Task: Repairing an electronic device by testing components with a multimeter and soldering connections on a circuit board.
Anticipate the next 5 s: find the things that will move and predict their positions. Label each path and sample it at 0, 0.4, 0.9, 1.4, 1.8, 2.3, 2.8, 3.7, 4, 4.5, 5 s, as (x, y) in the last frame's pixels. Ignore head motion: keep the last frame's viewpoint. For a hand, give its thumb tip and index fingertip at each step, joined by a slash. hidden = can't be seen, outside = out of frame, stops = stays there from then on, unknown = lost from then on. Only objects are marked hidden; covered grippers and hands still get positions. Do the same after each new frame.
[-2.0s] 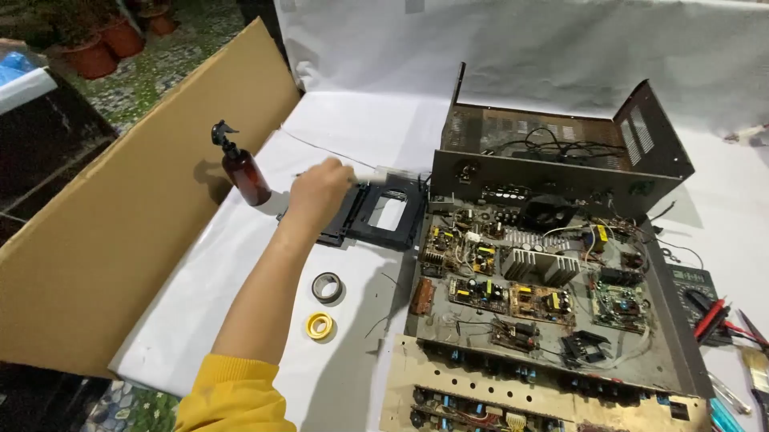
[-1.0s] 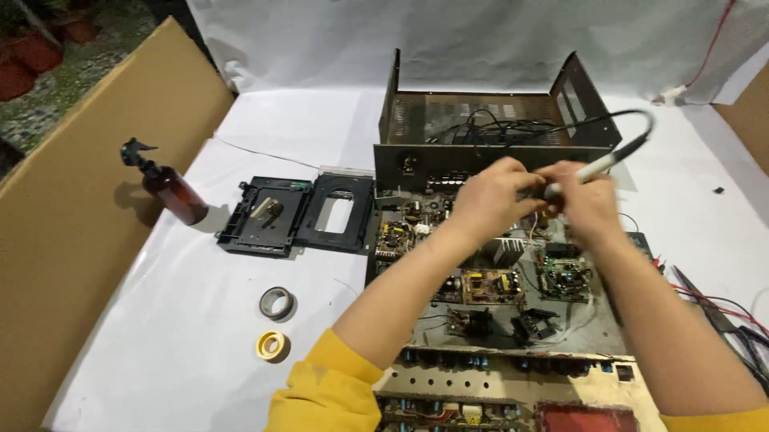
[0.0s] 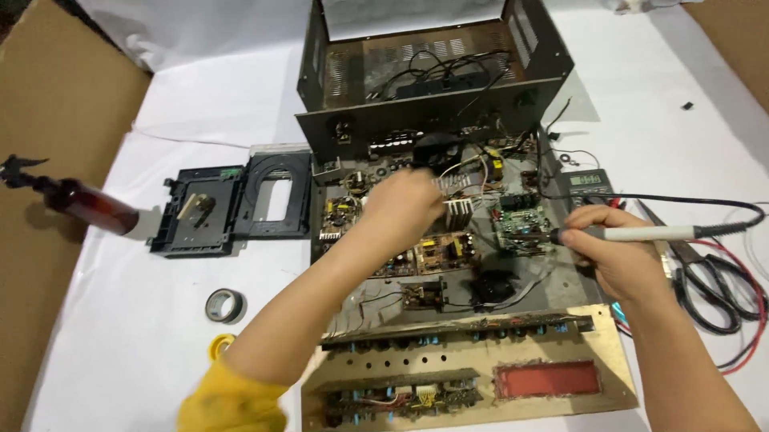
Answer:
white-handled soldering iron with black cord: (613, 234) (592, 240) (550, 241) (544, 245) (540, 235) (539, 239) (495, 258) (491, 234) (529, 209) (521, 226) (513, 228)
thin piece of solder wire: (251, 324) (251, 324) (251, 324) (253, 322) hidden hidden hidden (384, 266) (366, 268) (386, 251) (393, 248)
left hand: (440, 203)/(424, 217) (253, 290)/(254, 282) (224, 351)/(221, 341) (291, 314)/(291, 323) (375, 281)/(407, 258) (459, 239)/(466, 258) (390, 252)/(392, 271) (414, 229)/(417, 232) (403, 242)/(393, 247) (414, 250)/(411, 245) (418, 248)/(417, 245)
right hand: (564, 234)/(573, 232) (547, 238)/(561, 245) (533, 236)/(541, 239) (514, 241)/(523, 246) (523, 221)/(514, 202) (500, 241)/(502, 248) (488, 264)/(486, 258) (452, 246)/(456, 257) (505, 195)/(498, 216) (487, 231)/(485, 227) (481, 231)/(477, 230)

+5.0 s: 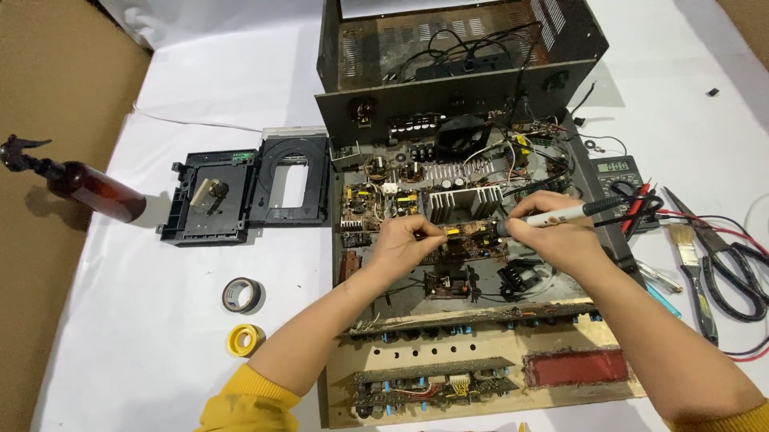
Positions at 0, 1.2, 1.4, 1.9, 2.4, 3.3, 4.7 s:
white-handled soldering iron with black cord: (547, 218) (535, 235) (535, 235) (536, 231) (538, 231) (541, 240) (538, 241)
thin piece of solder wire: (437, 239) (444, 246) (444, 246) (444, 245) (444, 247) (449, 262) (448, 262)
left hand: (444, 238)/(443, 235) (445, 248)/(442, 253) (445, 251)/(441, 253) (443, 249)/(443, 250) (444, 251)/(443, 251) (448, 266)/(446, 266) (447, 267)/(445, 267)
right hand: (512, 221)/(508, 220) (499, 229)/(497, 233) (498, 229)/(498, 234) (500, 227)/(499, 231) (499, 226)/(506, 237) (504, 237)/(505, 247) (502, 239)/(503, 249)

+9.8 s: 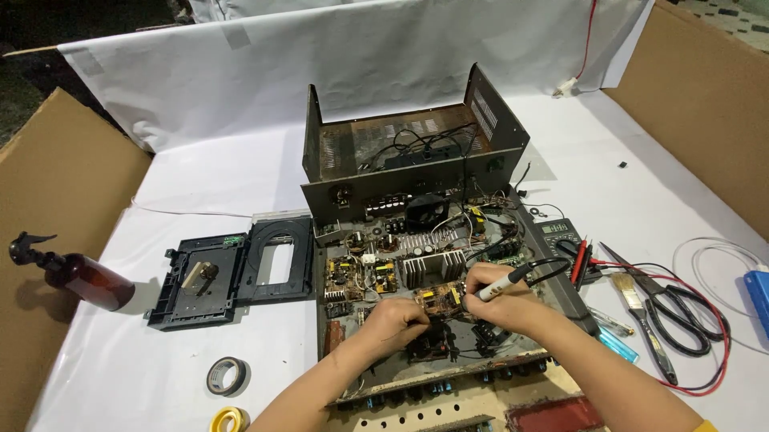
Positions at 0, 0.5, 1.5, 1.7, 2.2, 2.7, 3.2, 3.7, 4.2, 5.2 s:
white-handled soldering iron with black cord: (494, 288) (494, 288) (511, 275) (508, 279) (498, 283) (495, 285) (495, 285) (491, 288) (492, 286) (565, 249)
thin piece of solder wire: (427, 320) (427, 321) (422, 312) (421, 308) (424, 303) (424, 303) (424, 301) (424, 302) (415, 304) (427, 286)
left hand: (430, 327)/(428, 327) (429, 326)/(426, 326) (425, 317)/(423, 313) (425, 309)/(425, 308) (423, 307)/(423, 303) (424, 305)/(426, 301) (423, 303)/(424, 301) (422, 305)/(423, 303) (411, 304)/(414, 300) (424, 288)/(422, 285)
right hand: (470, 294)/(475, 301) (469, 294)/(475, 301) (480, 276)/(483, 285) (477, 279)/(480, 290) (470, 283)/(473, 291) (469, 284)/(473, 294) (467, 281)/(471, 292) (464, 283)/(468, 291) (464, 284)/(469, 291) (517, 254)/(522, 256)

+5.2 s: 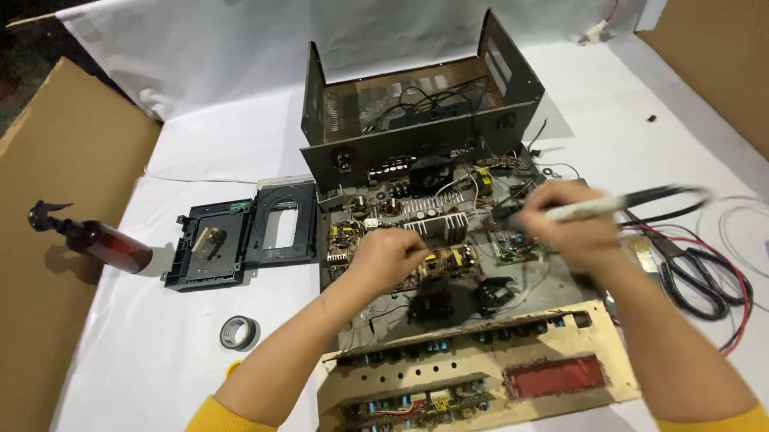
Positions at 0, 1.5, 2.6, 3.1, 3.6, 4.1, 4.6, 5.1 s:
white-handled soldering iron with black cord: (571, 212) (571, 222) (571, 222) (572, 221) (588, 215) (592, 214) (585, 217) (586, 219)
thin piece of solder wire: (428, 252) (497, 236) (495, 235) (495, 233) (498, 229) (507, 225) (512, 229) (519, 230)
left hand: (425, 254)/(423, 251) (492, 236)/(491, 237) (489, 236)/(488, 237) (489, 235)/(490, 235) (492, 231)/(494, 230) (500, 224)/(501, 224) (507, 230)/(507, 230) (512, 230)/(510, 236)
right hand: (519, 219)/(524, 220) (546, 225)/(549, 221) (544, 224)/(547, 222) (544, 223)/(548, 222) (553, 218)/(559, 215) (566, 216)/(571, 213) (559, 219)/(563, 218) (559, 218)/(567, 217)

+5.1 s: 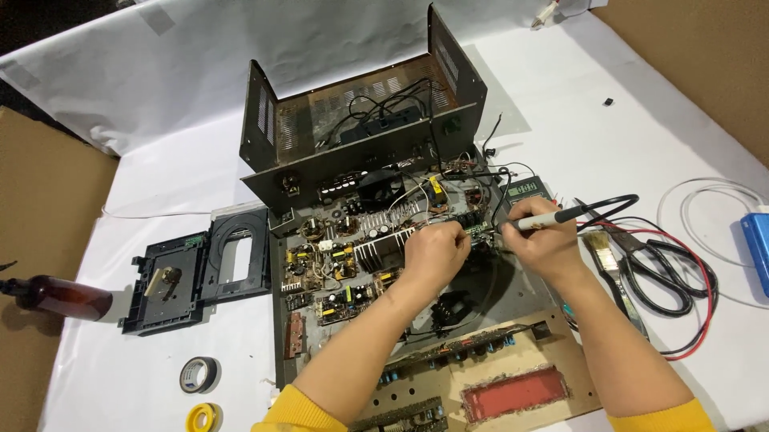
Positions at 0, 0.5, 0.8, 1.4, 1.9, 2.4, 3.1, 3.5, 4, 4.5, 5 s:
white-handled soldering iron with black cord: (533, 222) (536, 219) (535, 220) (533, 220) (534, 221) (541, 221) (537, 222) (536, 221) (536, 221) (536, 221) (556, 217)
right hand: (507, 223)/(514, 222) (512, 221)/(516, 220) (509, 223)/(514, 221) (508, 224)/(512, 221) (508, 225)/(514, 222) (512, 219)/(517, 218) (510, 220)/(515, 218) (512, 219)/(516, 219) (513, 218)/(516, 218) (512, 219)/(517, 218) (522, 216)/(526, 213)

